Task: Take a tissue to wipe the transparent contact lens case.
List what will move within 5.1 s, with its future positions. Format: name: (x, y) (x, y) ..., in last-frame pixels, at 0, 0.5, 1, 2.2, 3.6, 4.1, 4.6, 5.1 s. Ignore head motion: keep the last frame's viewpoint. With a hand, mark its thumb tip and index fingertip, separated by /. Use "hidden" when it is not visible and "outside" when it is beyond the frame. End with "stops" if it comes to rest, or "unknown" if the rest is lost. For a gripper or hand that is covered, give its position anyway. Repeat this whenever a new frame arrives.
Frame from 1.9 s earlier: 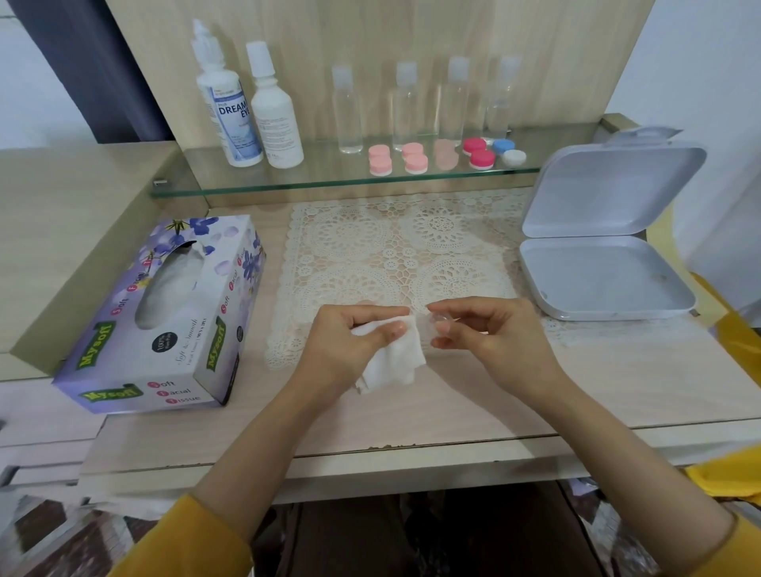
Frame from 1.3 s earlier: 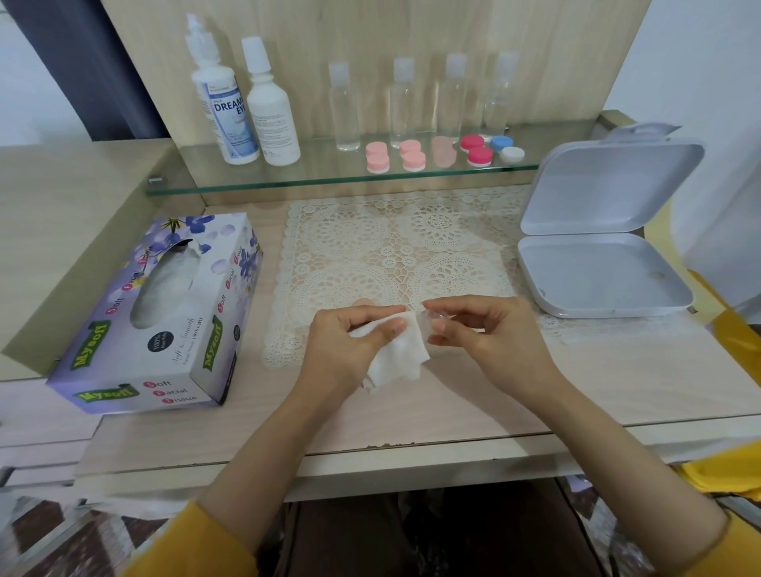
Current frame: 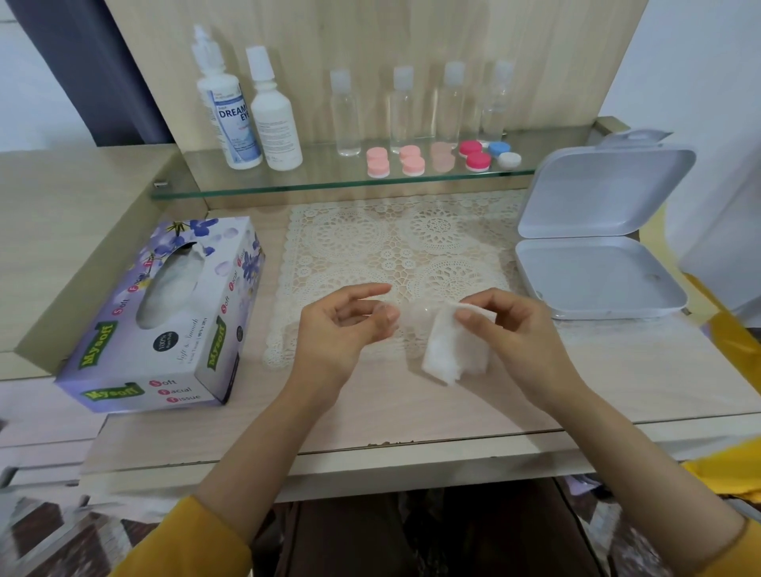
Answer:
white tissue: (454, 344) (447, 350) (444, 347) (467, 347) (249, 420) (187, 562) outside outside
transparent contact lens case: (407, 316) (416, 318) (416, 315) (414, 314) (123, 487) (109, 542) outside outside
left hand: (394, 312)/(395, 291) (412, 325)/(417, 302) (412, 322)/(418, 300) (411, 327)/(417, 299) (106, 515)/(114, 487) outside outside outside
right hand: (451, 311)/(456, 320) (428, 327)/(440, 306) (429, 319)/(440, 319) (444, 327)/(440, 293) (141, 450)/(139, 454) outside/(117, 575) outside/(147, 572) outside

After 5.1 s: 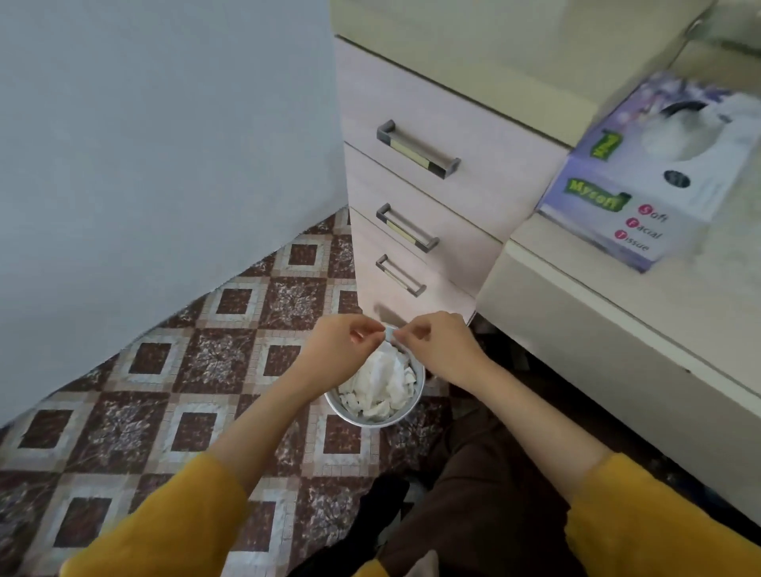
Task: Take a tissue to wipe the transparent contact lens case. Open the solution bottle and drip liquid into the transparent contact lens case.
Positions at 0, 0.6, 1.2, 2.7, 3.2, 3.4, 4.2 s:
transparent contact lens case: (390, 334) (711, 313) outside stops
left hand: (384, 330)/(388, 327) (736, 301)/(754, 297) outside outside outside outside outside
right hand: (392, 327)/(398, 342) outside/(734, 311) outside outside outside outside outside

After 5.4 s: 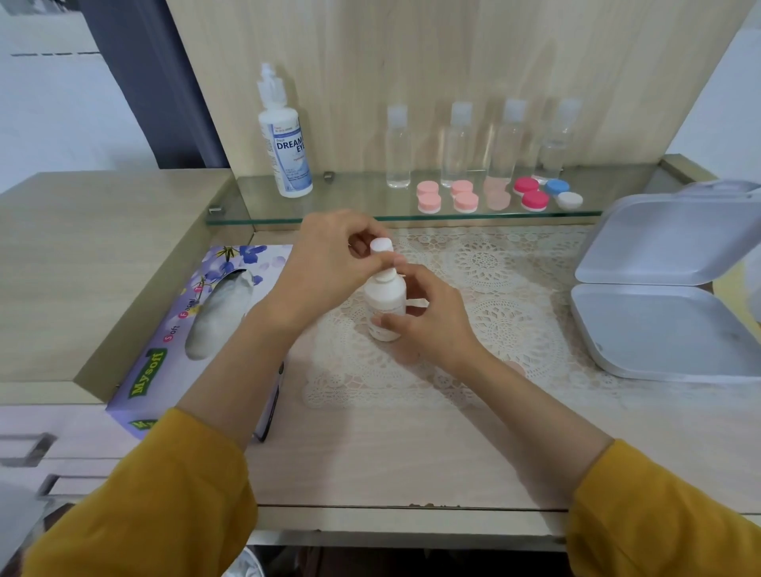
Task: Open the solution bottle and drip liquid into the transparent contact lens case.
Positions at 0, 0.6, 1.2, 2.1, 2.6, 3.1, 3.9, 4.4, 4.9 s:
white solution bottle: (385, 305) (456, 273) (512, 311) (498, 331) (497, 331) (496, 331) (529, 332) stops
white bottle cap: (382, 253) (366, 318) (362, 336) stops
left hand: (405, 254)/(394, 239) (380, 322)/(371, 298) (464, 378)/(441, 334) (446, 372)/(443, 343) (446, 371)/(443, 343) (446, 371)/(443, 343) (443, 372)/(439, 349) stops
right hand: (370, 316)/(385, 270) (436, 295)/(449, 247) (496, 338)/(498, 290) (510, 350)/(481, 311) (507, 352)/(480, 309) (508, 350)/(481, 310) (537, 356)/(510, 306) (537, 353)/(511, 309) (539, 358)/(513, 313)

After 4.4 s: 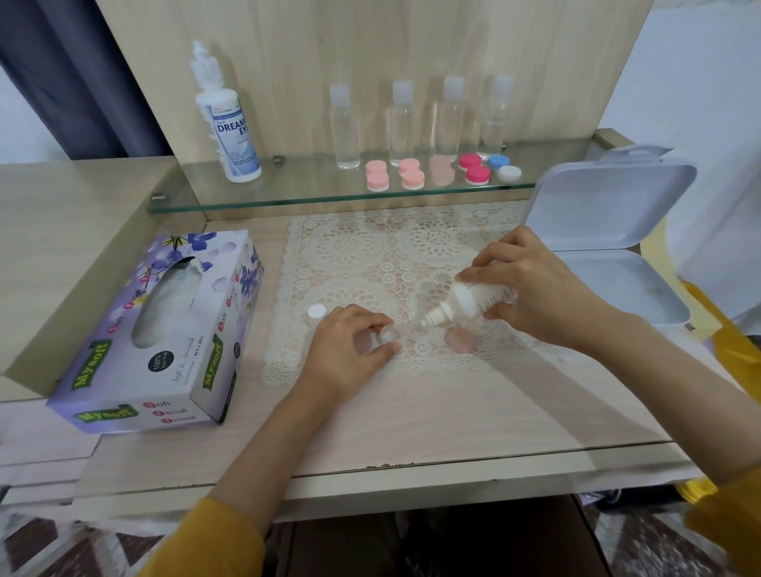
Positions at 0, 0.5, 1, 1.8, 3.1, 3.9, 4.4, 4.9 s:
white solution bottle: (477, 299) (476, 298) (480, 296) (478, 289) (474, 290) (476, 290) (479, 276) (484, 257)
white bottle cap: (316, 314) (316, 314) (316, 314) (326, 310) (489, 235) (493, 231) (495, 223) (497, 210)
left hand: (399, 342)/(393, 321) (398, 342)/(393, 322) (399, 341)/(393, 319) (336, 313)/(333, 284) (487, 247)/(522, 200) (519, 241)/(508, 207) (386, 260)/(390, 246) (347, 306)/(343, 284)
right hand: (484, 319)/(458, 279) (487, 323)/(461, 282) (477, 313)/(460, 263) (465, 302)/(486, 253) (464, 300)/(476, 255) (464, 298)/(478, 252) (468, 278)/(495, 248) (471, 257)/(501, 224)

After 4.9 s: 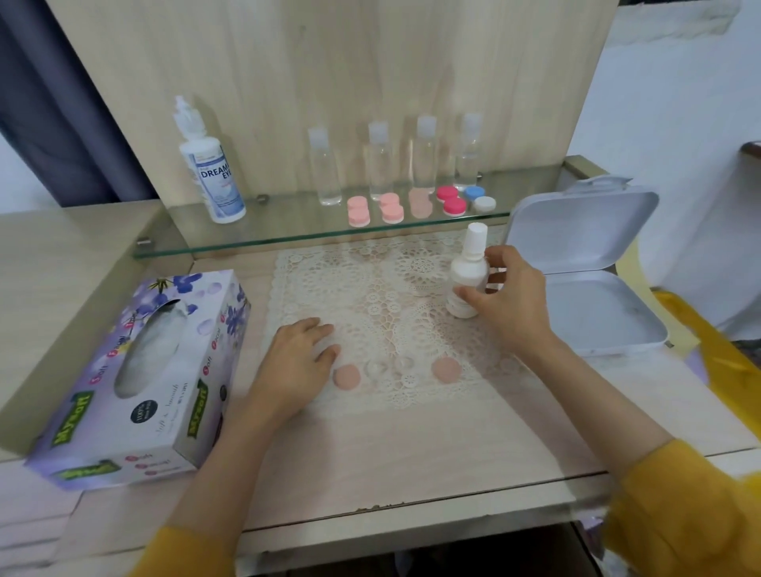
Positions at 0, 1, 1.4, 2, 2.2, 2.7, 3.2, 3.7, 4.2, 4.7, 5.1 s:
translucent pale pink lens case cap: (346, 377) (376, 369) (377, 370) (377, 371) (378, 370) (379, 369) (381, 368) (381, 369) (382, 370) stops
translucent pale pink lens case cap: (446, 369) hidden hidden hidden hidden hidden (430, 356) (406, 365) (408, 368) stops
left hand: (334, 340)/(330, 317) (391, 377)/(385, 353) (393, 379)/(385, 354) (390, 376)/(391, 350) (395, 379)/(381, 359) (391, 378)/(381, 348) (386, 378)/(382, 348) (387, 376)/(386, 352) (388, 378)/(385, 352) (389, 379)/(386, 355) (392, 384)/(389, 360)
right hand: (453, 286)/(480, 252) (392, 375)/(392, 353) (390, 379)/(387, 358) (391, 378)/(388, 358) (391, 378)/(388, 358) (409, 382)/(407, 332) (434, 358)/(411, 345) (406, 363)/(394, 353) (399, 369)/(405, 351) (400, 373)/(412, 357) (400, 367)/(405, 359)

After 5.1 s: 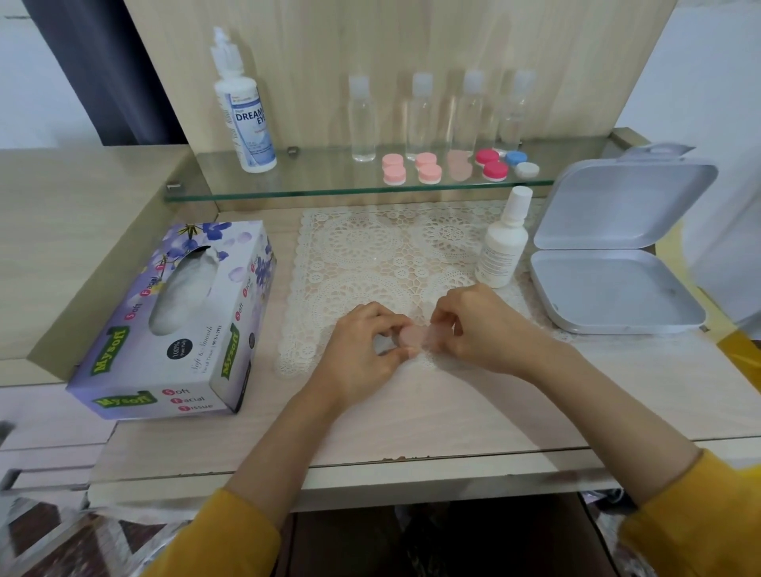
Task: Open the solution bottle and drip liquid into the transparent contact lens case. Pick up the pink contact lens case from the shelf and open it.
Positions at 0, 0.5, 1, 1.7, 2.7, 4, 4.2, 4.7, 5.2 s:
transparent contact lens case: (424, 339) (422, 338) (398, 322) (359, 168) (367, 169) stops
translucent pale pink lens case cap: (411, 337) (410, 337) (389, 329) (354, 177) (364, 177) stops
translucent pale pink lens case cap: (438, 335) (435, 333) (405, 311) (360, 159) stops
pink contact lens case: (394, 169) (394, 169) (394, 169) (394, 169) (394, 169) (406, 201) (420, 276) (436, 330) (429, 334)
left hand: (418, 346)/(417, 322) (415, 343)/(421, 312) (395, 337)/(390, 319) (360, 171)/(353, 174) (375, 163)/(360, 145) (407, 215)/(409, 196) (418, 287)/(420, 272) (416, 336)/(439, 322) (421, 341)/(424, 313)
right hand: (428, 330)/(432, 323) (430, 333)/(439, 324) (452, 326)/(451, 289) (455, 342)/(447, 293) (452, 339)/(447, 295) (455, 340)/(447, 294) (453, 340)/(447, 293) (444, 337)/(445, 291) (439, 346)/(435, 324)

